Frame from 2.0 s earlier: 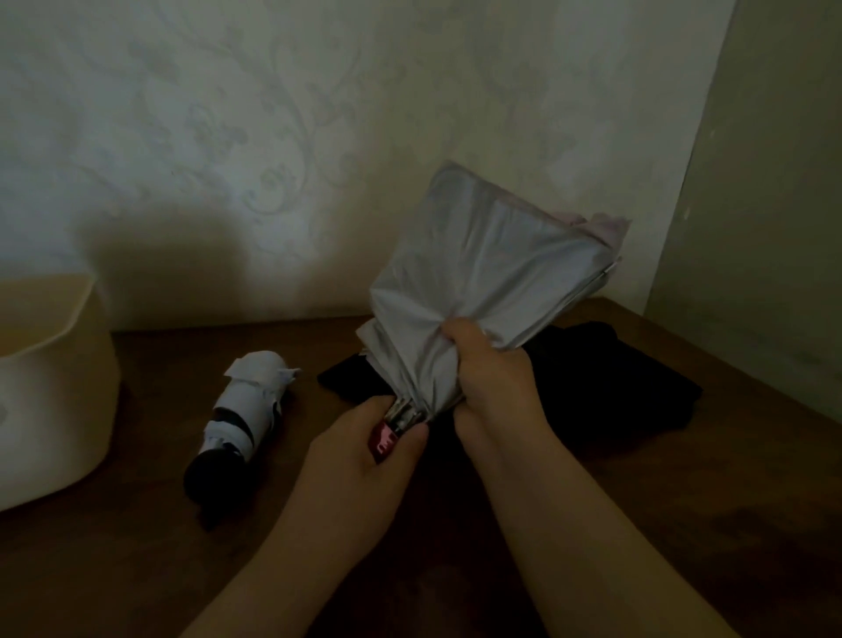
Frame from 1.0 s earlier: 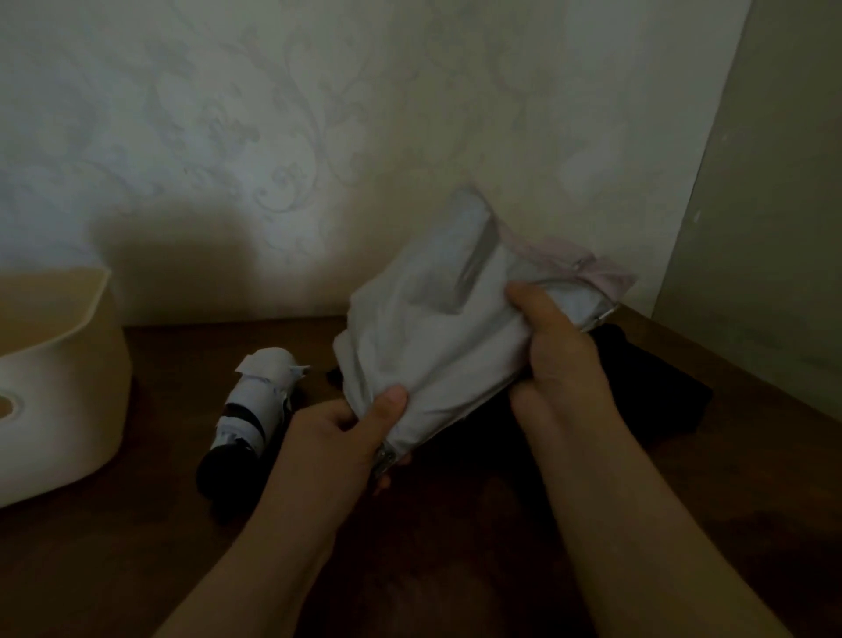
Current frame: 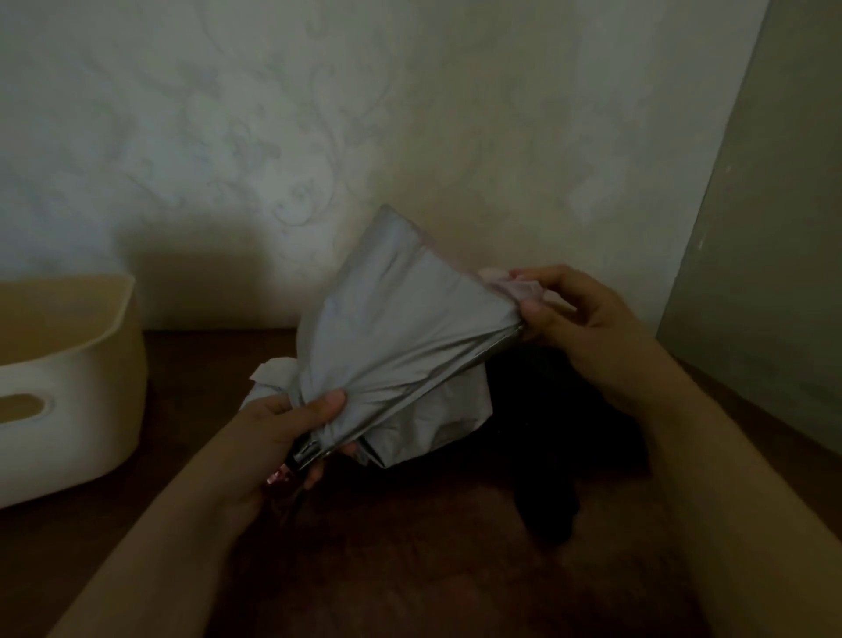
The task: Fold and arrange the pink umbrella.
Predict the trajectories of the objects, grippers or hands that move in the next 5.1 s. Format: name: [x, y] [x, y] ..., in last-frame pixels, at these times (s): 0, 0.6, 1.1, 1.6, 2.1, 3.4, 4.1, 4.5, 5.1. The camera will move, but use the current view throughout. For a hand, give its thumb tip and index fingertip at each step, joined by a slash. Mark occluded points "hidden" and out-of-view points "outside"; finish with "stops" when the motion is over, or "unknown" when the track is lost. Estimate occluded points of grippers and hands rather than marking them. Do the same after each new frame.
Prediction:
pink and silver folding umbrella: [408, 349] [447, 397] [452, 387] [449, 373] [446, 385] [444, 396] [456, 396] stops
left hand: [346, 396]/[348, 432] [419, 440]/[386, 469] [411, 457]/[388, 459] [425, 466]/[387, 465] [405, 440]/[402, 465] [405, 447]/[398, 456] [435, 462]/[413, 455] [428, 479]/[410, 437] [439, 459]/[409, 452]
right hand: [519, 304]/[505, 288] [557, 349]/[549, 364] [579, 328]/[576, 325] [547, 359]/[553, 315] [557, 351]/[565, 362] [552, 369]/[537, 357] [560, 358]/[563, 374] [572, 336]/[568, 346] [565, 371]/[565, 373]

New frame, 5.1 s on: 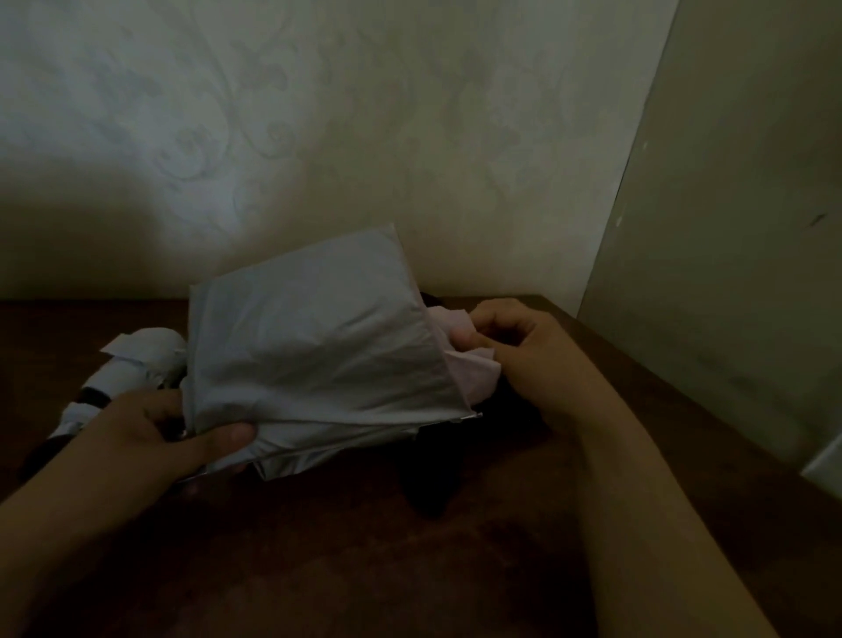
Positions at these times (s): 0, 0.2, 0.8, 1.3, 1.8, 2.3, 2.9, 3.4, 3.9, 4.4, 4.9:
pink and silver folding umbrella: [322, 362] [321, 363] [336, 374] [351, 378] [331, 366] [357, 365] [362, 331] [381, 356] [394, 351] [370, 344] [382, 350]
left hand: [278, 433]/[250, 427] [219, 475]/[256, 430] [278, 433]/[276, 435] [268, 439]/[275, 425] [256, 422]/[264, 431] [283, 414]/[283, 425] [306, 397]/[316, 428] [329, 402]/[350, 429] [323, 387]/[339, 416] [302, 385]/[310, 467] [345, 427]/[275, 478]
right hand: [451, 336]/[450, 338] [450, 327]/[450, 342] [448, 329]/[446, 346] [460, 356]/[453, 342] [454, 348]/[441, 353] [489, 334]/[481, 347] [406, 297]/[413, 296] [427, 298]/[423, 294] [456, 295]/[450, 294] [450, 257]/[423, 270] [456, 286]/[434, 307]

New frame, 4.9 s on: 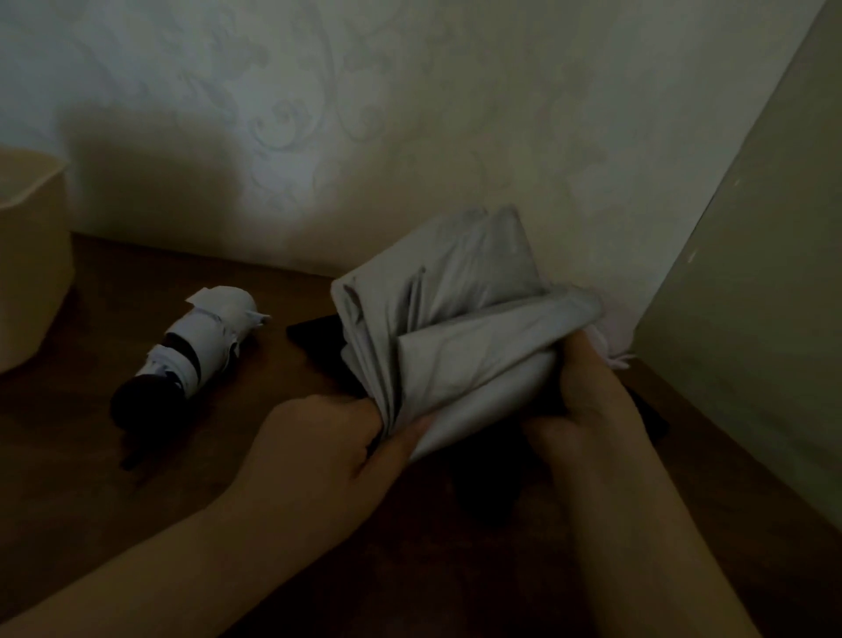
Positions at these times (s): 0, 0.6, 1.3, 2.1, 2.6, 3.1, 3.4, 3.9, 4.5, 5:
pink and silver folding umbrella: [467, 349] [467, 363] [473, 368] [476, 370] [483, 375] [464, 365] [466, 378] [474, 382] [472, 388] [465, 396]
left hand: [431, 420]/[362, 458] [407, 382]/[392, 458] [425, 396]/[416, 482] [443, 407]/[445, 497] [456, 423]/[452, 439] [462, 432]/[424, 416] [436, 401]/[459, 465] [461, 443]/[448, 408] [454, 433]/[454, 377] [462, 436]/[478, 385]
right hand: [544, 297]/[513, 314] [521, 283]/[504, 285] [521, 296]/[519, 290] [510, 306]/[509, 299] [504, 315]/[506, 316] [467, 304]/[467, 314] [468, 316]/[464, 311] [481, 302]/[483, 303] [496, 290]/[480, 300] [474, 310]/[464, 310]

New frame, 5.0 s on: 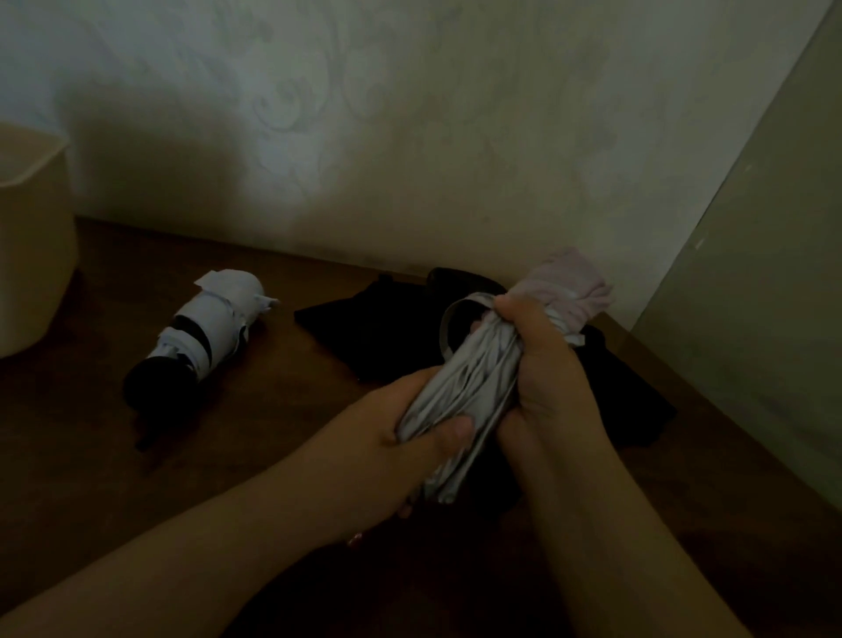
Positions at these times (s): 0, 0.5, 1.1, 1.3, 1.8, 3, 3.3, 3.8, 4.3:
pink and silver folding umbrella: [480, 379] [476, 382] [438, 403] [436, 400] [400, 371] [351, 352] [346, 348] [345, 378] [388, 448]
left hand: [482, 417]/[497, 367] [480, 419]/[497, 368] [468, 355]/[463, 301] [462, 376]/[464, 300] [423, 400]/[435, 290] [351, 375]/[370, 251] [359, 380]/[357, 238] [364, 390]/[389, 292] [426, 453]/[462, 364]
right hand: [488, 293]/[477, 294] [490, 298]/[474, 291] [455, 305]/[439, 297] [449, 298]/[437, 294] [468, 293]/[432, 311] [450, 348]/[431, 337] [420, 375]/[392, 365] [409, 382]/[404, 376] [478, 295]/[476, 329]

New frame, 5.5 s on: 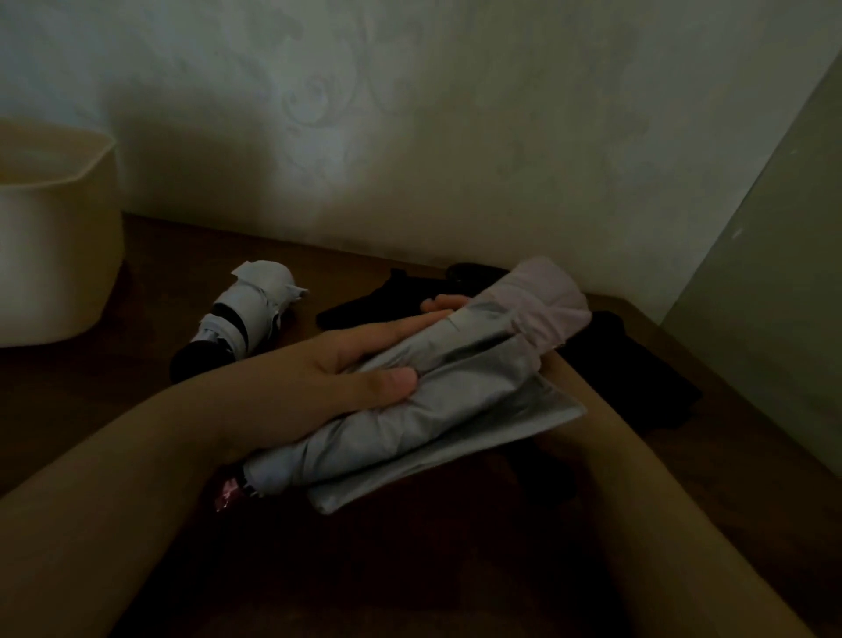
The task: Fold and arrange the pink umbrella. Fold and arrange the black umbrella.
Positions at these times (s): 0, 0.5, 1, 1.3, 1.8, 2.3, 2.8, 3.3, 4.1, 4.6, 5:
pink and silver folding umbrella: hidden [366, 361] [362, 364] [360, 381] [391, 381] [396, 385] [426, 375] [369, 346] [290, 329] [284, 320] [284, 320]
black folding umbrella: [539, 368] [539, 368] [539, 368] [539, 368] [539, 368] [539, 368] [539, 368] [539, 368] [508, 346] [554, 312] [520, 229]

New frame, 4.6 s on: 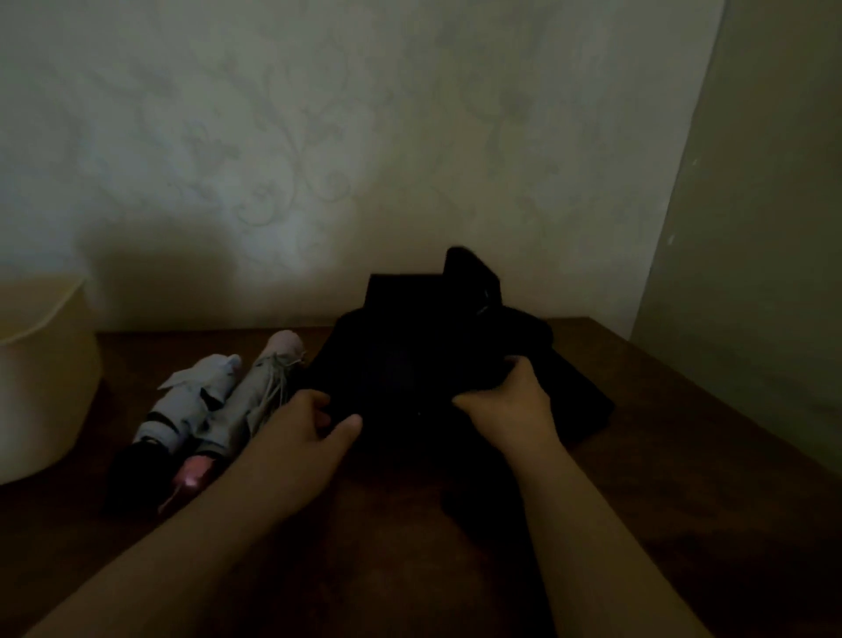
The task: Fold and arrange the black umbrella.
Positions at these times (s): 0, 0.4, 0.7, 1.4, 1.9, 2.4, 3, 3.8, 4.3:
black folding umbrella: [447, 368] [400, 309] [403, 322] [373, 374] [393, 368] [403, 352] [405, 342] [348, 337] [351, 332]
left hand: [360, 407]/[336, 382] [355, 382]/[351, 384] [378, 361]/[416, 387] [376, 395]/[395, 404] [392, 397]/[410, 404] [406, 398]/[400, 398] [417, 413]/[405, 420] [380, 382]/[380, 363] [363, 369]/[358, 357]
right hand: [448, 387]/[488, 359] [393, 363]/[456, 315] [385, 376]/[447, 342] [427, 347]/[429, 305] [446, 341]/[492, 343] [428, 356]/[441, 366] [398, 359]/[429, 338] [364, 357]/[396, 292] [450, 335]/[422, 314]

